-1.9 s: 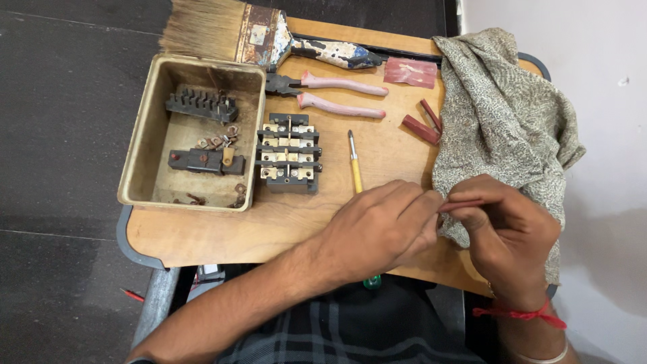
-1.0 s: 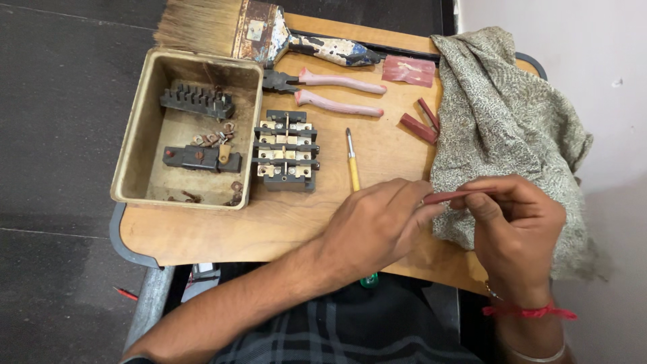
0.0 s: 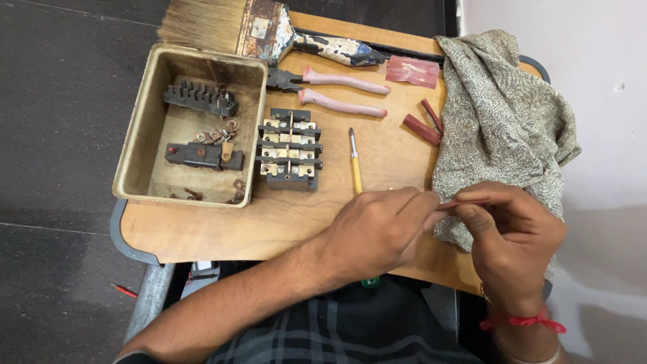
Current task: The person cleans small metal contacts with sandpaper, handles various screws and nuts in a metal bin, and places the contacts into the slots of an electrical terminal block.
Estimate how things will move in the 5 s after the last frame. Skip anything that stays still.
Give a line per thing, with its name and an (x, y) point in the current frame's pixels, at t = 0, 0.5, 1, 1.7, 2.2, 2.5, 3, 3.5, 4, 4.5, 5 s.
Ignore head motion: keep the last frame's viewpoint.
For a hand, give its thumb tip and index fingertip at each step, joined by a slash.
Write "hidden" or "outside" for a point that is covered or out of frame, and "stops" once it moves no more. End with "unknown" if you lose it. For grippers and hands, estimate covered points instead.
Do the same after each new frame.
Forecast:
folded red sandpaper strip: (450, 205) (451, 199) (467, 200) (468, 184) (440, 196) (449, 196) (433, 197) (432, 187) (440, 185) (432, 189) (431, 193)
small metal contact: (390, 189) (390, 189) (390, 189) (402, 195) (433, 189) (432, 186) (431, 180) (429, 174) (435, 180) stops
left hand: (442, 219)/(430, 210) (438, 216)/(434, 202) (443, 221)/(434, 223) (378, 205)/(390, 191) (431, 191)/(432, 187) (435, 195)/(442, 188) (420, 184)/(430, 182) (417, 176)/(427, 179) (424, 185)/(432, 183) (417, 190)/(426, 188) (418, 187)/(425, 189)
right hand: (463, 200)/(465, 196) (454, 203)/(446, 197) (457, 203)/(452, 203) (469, 192)/(475, 176) (438, 211)/(449, 178) (446, 210)/(460, 174) (432, 209)/(442, 185) (429, 198)/(432, 190) (446, 194)/(456, 183) (435, 194)/(442, 189) (432, 197)/(439, 191)

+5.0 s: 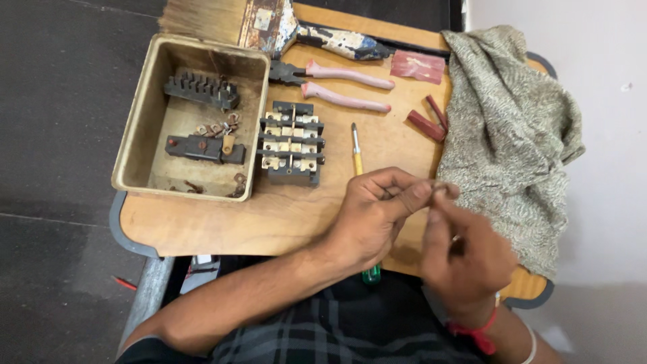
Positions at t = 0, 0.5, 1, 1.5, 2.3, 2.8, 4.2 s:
folded red sandpaper strip: (435, 198) (450, 197) (430, 193) (436, 181) (436, 183) (471, 190) (464, 189)
small metal contact: (438, 187) (430, 179) (432, 181) (429, 184) (431, 186) (424, 182) (420, 176)
left hand: (421, 192)/(429, 194) (412, 175)/(423, 178) (411, 182)/(421, 186) (419, 187)/(428, 188) (421, 190)/(429, 191) (408, 174)/(422, 180) (397, 170)/(413, 175)
right hand: (436, 203)/(443, 196) (453, 203)/(458, 196) (432, 200)/(436, 191) (441, 190)/(445, 175) (441, 197)/(444, 182) (478, 201)/(489, 176) (470, 194)/(463, 168)

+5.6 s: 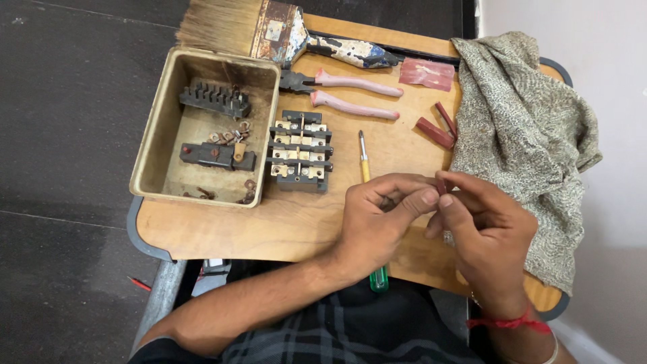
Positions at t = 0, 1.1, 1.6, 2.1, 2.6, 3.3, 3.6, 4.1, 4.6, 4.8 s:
folded red sandpaper strip: (442, 189) (436, 198) (436, 198) (439, 198) (462, 194) (446, 196) (449, 186) (445, 185) (447, 186) (443, 191)
small metal contact: hidden (432, 189) (434, 190) (435, 190) (442, 199) (442, 192) (440, 194) (434, 189) (434, 191) (439, 186)
left hand: (428, 199)/(435, 194) (415, 189)/(428, 190) (419, 189)/(430, 190) (420, 188)/(430, 192) (425, 195)/(438, 196) (426, 194)/(439, 192) (428, 191)/(440, 190) (423, 185)/(436, 184) stops
right hand: (444, 199)/(443, 175) (440, 207)/(447, 198) (440, 208)/(450, 198) (440, 212)/(449, 201) (472, 204)/(475, 195) (446, 204)/(457, 201) (452, 195)/(462, 190) (447, 196)/(454, 190) (449, 194)/(459, 189) (444, 200)/(455, 195)

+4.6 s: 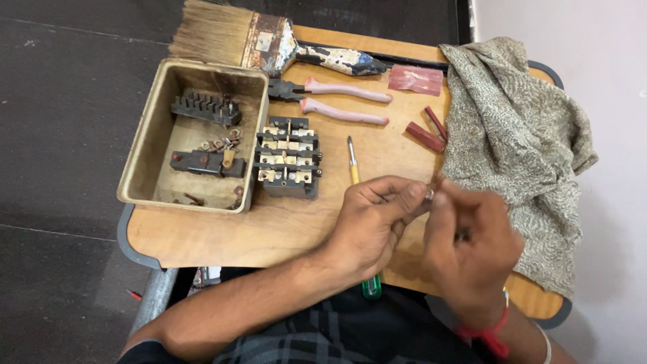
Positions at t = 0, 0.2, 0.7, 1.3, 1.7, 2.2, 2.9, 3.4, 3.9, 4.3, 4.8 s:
folded red sandpaper strip: (439, 188) (435, 194) (437, 196) (451, 187) (476, 188) (464, 197) (447, 199) (451, 202) (444, 212) stops
small metal contact: (428, 194) (432, 189) (434, 192) (441, 208) (444, 198) (448, 199) (439, 201) (436, 199) (439, 205) stops
left hand: (415, 188)/(428, 189) (416, 189)/(429, 190) (421, 194)/(433, 194) (430, 213)/(440, 206) (426, 204)/(439, 200) (425, 203)/(439, 203) (429, 211)/(434, 209) (424, 208)/(429, 205) (426, 207)/(419, 223) (424, 198)/(438, 207) (427, 205)/(439, 207)
right hand: (441, 197)/(450, 191) (436, 202)/(447, 198) (435, 206)/(446, 202) (452, 199)/(459, 192) (483, 194)/(482, 190) (466, 210)/(476, 203) (452, 211)/(456, 204) (459, 214)/(465, 205) (451, 219)/(458, 210) (449, 220)/(457, 209) (444, 215)/(453, 210)

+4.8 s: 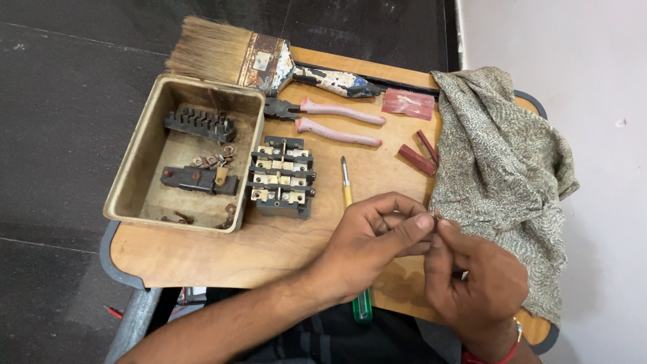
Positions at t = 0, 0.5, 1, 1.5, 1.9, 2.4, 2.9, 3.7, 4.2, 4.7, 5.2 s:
folded red sandpaper strip: (436, 226) (428, 220) (427, 214) (431, 211) (418, 227) (428, 208) (422, 221) (428, 217) (418, 221) (422, 216) (443, 206)
small metal contact: (433, 219) (423, 215) (421, 215) (424, 217) (418, 218) (419, 214) (421, 214) (423, 218) (417, 214) (420, 211) (432, 211)
left hand: (422, 221)/(433, 223) (413, 210)/(425, 214) (412, 213)/(419, 218) (415, 221)/(419, 221) (410, 216)/(415, 217) (413, 216)/(418, 217) (411, 215)/(416, 219) (414, 221)/(418, 224) (409, 214)/(414, 218) (410, 214)/(414, 216) (418, 207)/(430, 212)
right hand: (438, 231)/(447, 226) (426, 230)/(440, 222) (424, 223)/(439, 222) (433, 225)/(440, 219) (415, 235)/(428, 231) (428, 222)/(443, 216) (421, 234)/(431, 225) (429, 234)/(439, 225) (417, 231)/(429, 226) (420, 226)/(431, 221) (442, 218)/(450, 210)

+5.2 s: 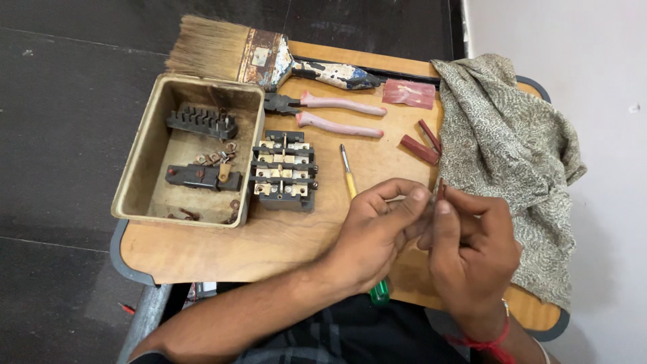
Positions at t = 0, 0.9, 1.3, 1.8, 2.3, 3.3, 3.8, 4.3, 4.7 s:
folded red sandpaper strip: (441, 193) (445, 194) (438, 198) (443, 183) (438, 185) (469, 186) (431, 199) (437, 192) (435, 196)
small metal contact: (431, 198) (434, 212) (429, 208) (431, 207) (427, 202) (429, 197) (424, 196) (430, 202) (429, 202)
left hand: (416, 195)/(429, 200) (426, 210)/(436, 202) (422, 205)/(434, 193) (421, 208)/(433, 202) (415, 200)/(427, 197) (410, 193)/(425, 195) (409, 194)/(425, 194) (420, 211)/(429, 197) (421, 209)/(430, 199)
right hand: (441, 205)/(448, 197) (445, 208)/(454, 198) (438, 212)/(446, 201) (446, 197)/(456, 188) (440, 195)/(449, 188) (479, 200)/(482, 195) (438, 208)/(443, 196) (441, 203)/(447, 196) (441, 207)/(450, 198)

